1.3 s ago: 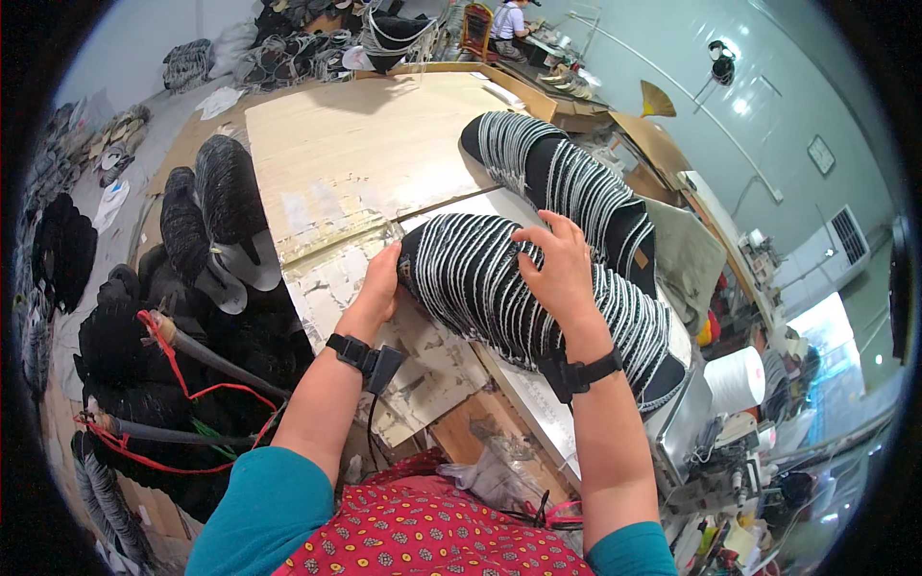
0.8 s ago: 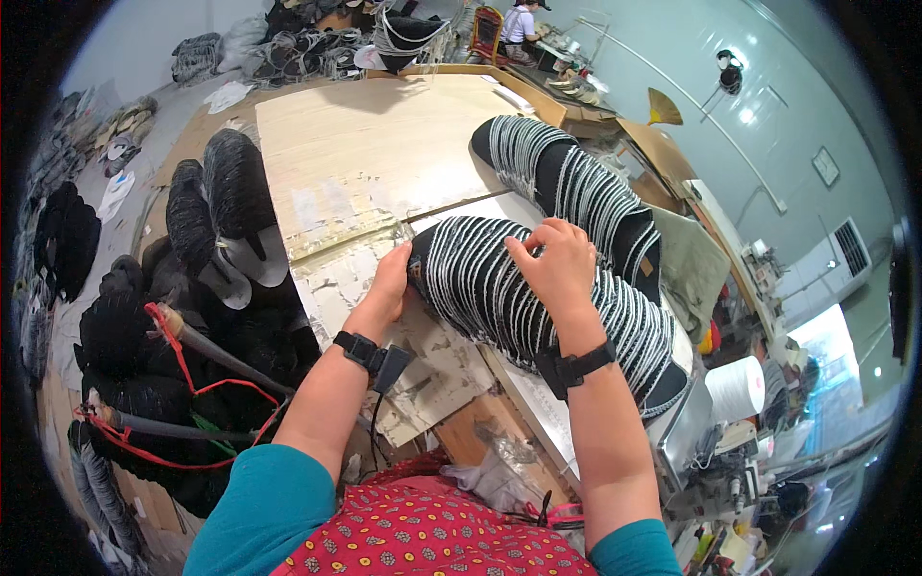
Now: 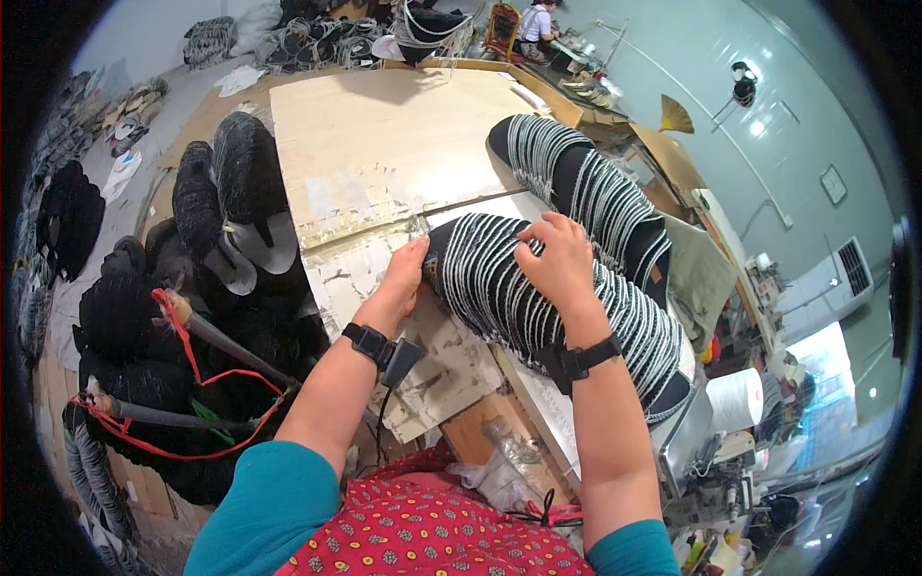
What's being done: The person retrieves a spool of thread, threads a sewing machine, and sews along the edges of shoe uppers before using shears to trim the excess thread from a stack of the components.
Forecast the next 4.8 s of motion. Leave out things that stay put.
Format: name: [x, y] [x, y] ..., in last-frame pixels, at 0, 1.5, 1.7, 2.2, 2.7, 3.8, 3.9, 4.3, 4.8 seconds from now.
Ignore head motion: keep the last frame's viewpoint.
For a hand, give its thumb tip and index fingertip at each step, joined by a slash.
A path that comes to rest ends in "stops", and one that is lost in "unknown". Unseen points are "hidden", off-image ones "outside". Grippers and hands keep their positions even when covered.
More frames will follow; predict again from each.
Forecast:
black shoe upper with white edging: hidden hidden hidden hidden hidden [776, 531] outside hidden hidden
left hand: [424, 237]/[440, 242] [427, 236]/[438, 242] [427, 234]/[437, 240] [415, 231]/[423, 234] [404, 208]/[396, 211] [687, 450]/[704, 424] [676, 478]/[693, 467] [624, 494]/[627, 497] [609, 492]/[615, 492]
right hand: [520, 245]/[526, 240] [513, 240]/[496, 227] [512, 243]/[489, 223] [495, 299]/[491, 262] [533, 358]/[566, 302] [734, 544]/[771, 539] outside unknown

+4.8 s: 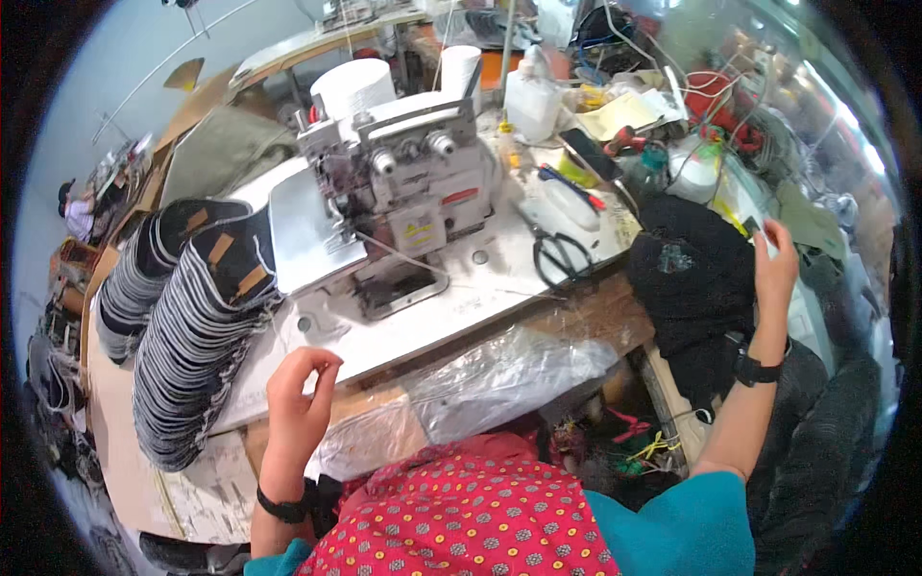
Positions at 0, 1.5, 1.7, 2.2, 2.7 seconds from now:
green ribbon strip: [631, 465] hidden hidden hidden [612, 321]
left hand: [330, 371]/[328, 368] [373, 395]/[379, 389] [415, 406]/[418, 394] [381, 413]/[386, 403] [538, 466]/[548, 457]
right hand: [754, 236]/[761, 226] [620, 445]/[620, 441] [611, 416]/[610, 413] [619, 443]/[619, 439] [640, 375]/[636, 368]

